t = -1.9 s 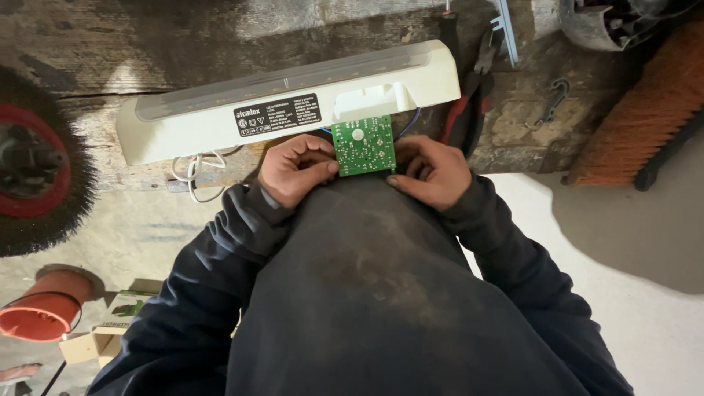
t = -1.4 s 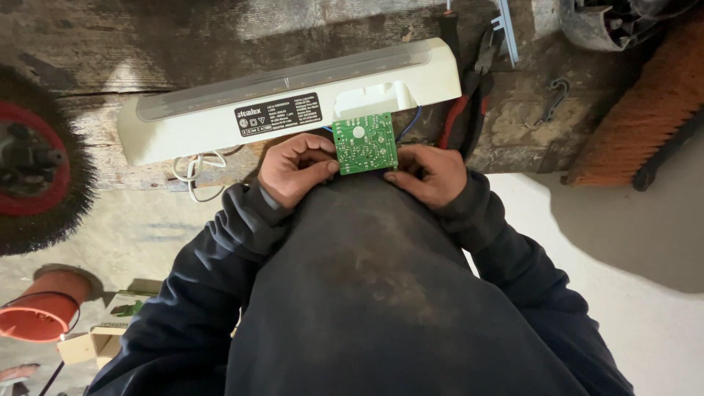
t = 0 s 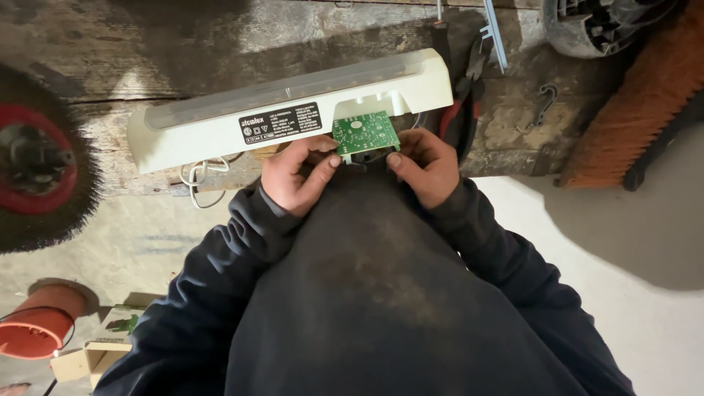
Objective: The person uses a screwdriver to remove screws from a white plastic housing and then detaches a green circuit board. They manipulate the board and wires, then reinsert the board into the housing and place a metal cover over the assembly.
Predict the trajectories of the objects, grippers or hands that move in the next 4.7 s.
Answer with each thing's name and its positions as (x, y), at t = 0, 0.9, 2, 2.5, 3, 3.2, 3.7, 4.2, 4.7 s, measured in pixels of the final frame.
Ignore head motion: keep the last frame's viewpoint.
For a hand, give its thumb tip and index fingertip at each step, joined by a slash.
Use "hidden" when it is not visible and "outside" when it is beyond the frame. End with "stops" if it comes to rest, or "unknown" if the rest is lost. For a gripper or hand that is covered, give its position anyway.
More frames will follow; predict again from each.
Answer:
right hand: (392, 157)/(393, 143) (394, 148)/(391, 140) (390, 146)/(388, 139) (395, 147)/(390, 136) (391, 147)/(390, 136) (390, 146)/(390, 135) (390, 145)/(389, 130) (395, 145)/(392, 131) (395, 145)/(400, 123)

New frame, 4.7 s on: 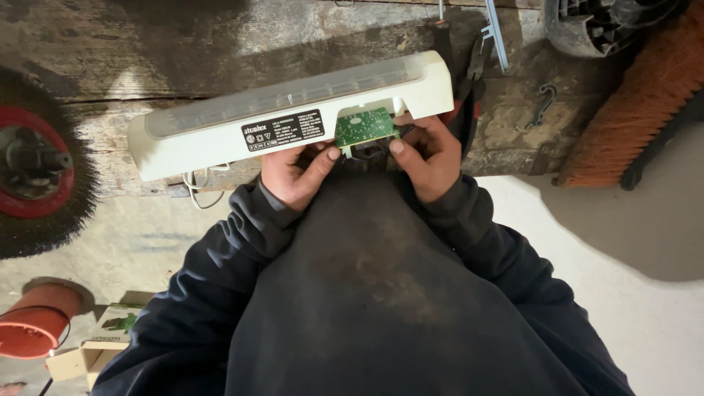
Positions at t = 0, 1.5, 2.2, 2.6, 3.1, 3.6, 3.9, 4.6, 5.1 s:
green circuit board: (365, 128) (365, 126) (366, 128) (365, 133) (365, 140) (364, 146) stops
left hand: (333, 152)/(331, 140) (334, 148)/(336, 129) (333, 152)/(336, 132) (339, 158)/(347, 144) (343, 172)/(338, 171) (342, 179)/(338, 177) stops
right hand: (396, 144)/(401, 122) (394, 138)/(400, 116) (398, 147)/(402, 122) (398, 157)/(400, 132) (400, 168)/(401, 141) (399, 178)/(400, 150) stops

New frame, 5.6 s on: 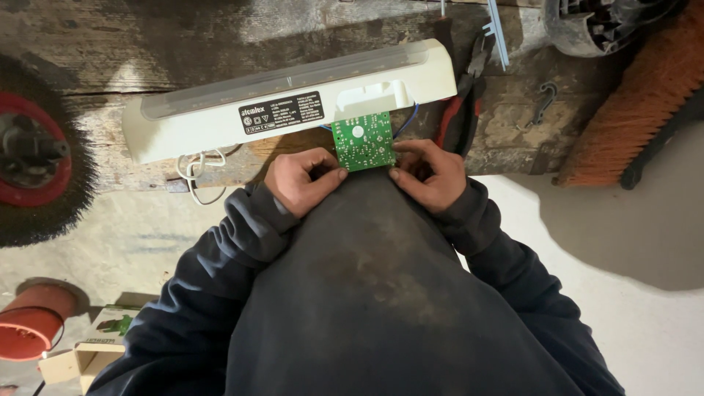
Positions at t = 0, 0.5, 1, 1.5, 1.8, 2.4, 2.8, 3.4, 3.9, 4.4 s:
green circuit board: (363, 142) (365, 132) (364, 121) (366, 116) (367, 117) (367, 124) stops
left hand: (342, 174)/(337, 172) (344, 165)/(338, 165) (340, 149)/(332, 151) (341, 142)/(335, 138) (342, 144)/(336, 142) (341, 156)/(336, 151) (342, 157)/(337, 151) (343, 155)/(334, 153) (343, 168)/(338, 166) (306, 203)/(289, 213)
right hand: (395, 173)/(398, 144) (401, 159)/(404, 131) (398, 141)/(398, 118) (397, 132)/(405, 117) (397, 134)/(405, 119) (396, 144)/(398, 132) (397, 143)/(400, 130) (397, 142)/(400, 130) (397, 142)/(402, 130) (432, 146)/(438, 135)

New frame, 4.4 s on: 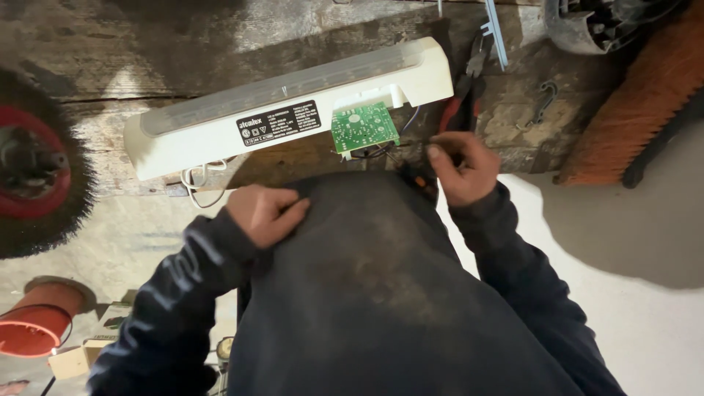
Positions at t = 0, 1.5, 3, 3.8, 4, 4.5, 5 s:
left hand: (306, 207)/(290, 217) (287, 296)/(294, 283) (291, 298)/(302, 279) (295, 300)/(308, 277) (294, 298)/(305, 277) stops
right hand: (433, 150)/(439, 139) (448, 235)/(440, 232) (450, 237)/(448, 237) (450, 229)/(446, 232) (450, 234)/(445, 234) (452, 228)/(447, 230) (453, 238)/(448, 234)

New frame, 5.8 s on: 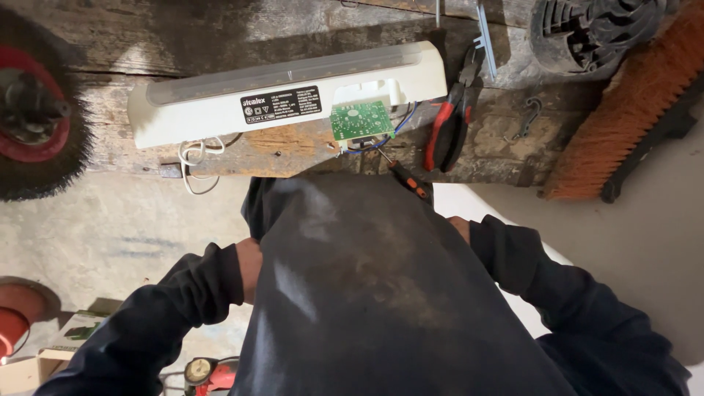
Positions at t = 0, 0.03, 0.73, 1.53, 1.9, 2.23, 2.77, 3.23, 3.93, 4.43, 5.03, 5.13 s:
green circuit board: (360, 120) (360, 120) (360, 120) (362, 121) (359, 111) (359, 109) (369, 108) (371, 109) (371, 97) stops
long white plastic lamp housing: (288, 96) (288, 96) (288, 96) (288, 96) (286, 86) (288, 86) (300, 80) (300, 84) stops
left hand: (275, 292)/(289, 272) (275, 292)/(290, 272) (275, 293)/(291, 270) (362, 151)/(367, 126) (361, 129)/(378, 113) (362, 135)/(380, 119) (347, 158)/(351, 144) (352, 165)/(374, 123) (358, 153)/(370, 102) (360, 153)/(367, 101) (360, 169)/(372, 132) (362, 172)/(374, 136)
right hand: (436, 246)/(431, 243) (435, 245)/(431, 243) (435, 244)/(429, 244) (436, 240)/(433, 238) (431, 241)/(429, 239) (429, 240)/(427, 239) (441, 237)/(439, 228) (398, 191)/(387, 154) (380, 173)/(396, 103) (376, 170)/(392, 102) stops

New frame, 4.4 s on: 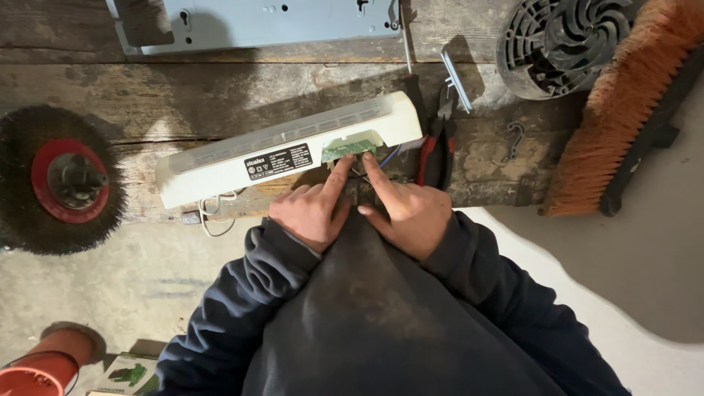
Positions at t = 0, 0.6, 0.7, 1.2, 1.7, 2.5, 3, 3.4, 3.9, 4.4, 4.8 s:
left hand: (348, 196)/(348, 153) (350, 211)/(356, 178) (352, 214)/(359, 181) (349, 216)/(346, 204) (348, 214)/(345, 202) (348, 215)/(344, 204) (347, 218)/(345, 201) (347, 216)/(345, 202) (347, 216)/(344, 202) (346, 214)/(339, 204) (345, 215)/(343, 200)
right hand: (363, 211)/(367, 153) (361, 210)/(366, 150) (360, 210)/(366, 151) (360, 211)/(365, 152) (359, 211)/(365, 151) (361, 218)/(361, 172) (358, 215)/(364, 159) (357, 215)/(365, 159) (355, 213)/(363, 156) (358, 219)/(357, 176) (356, 211)/(364, 158)

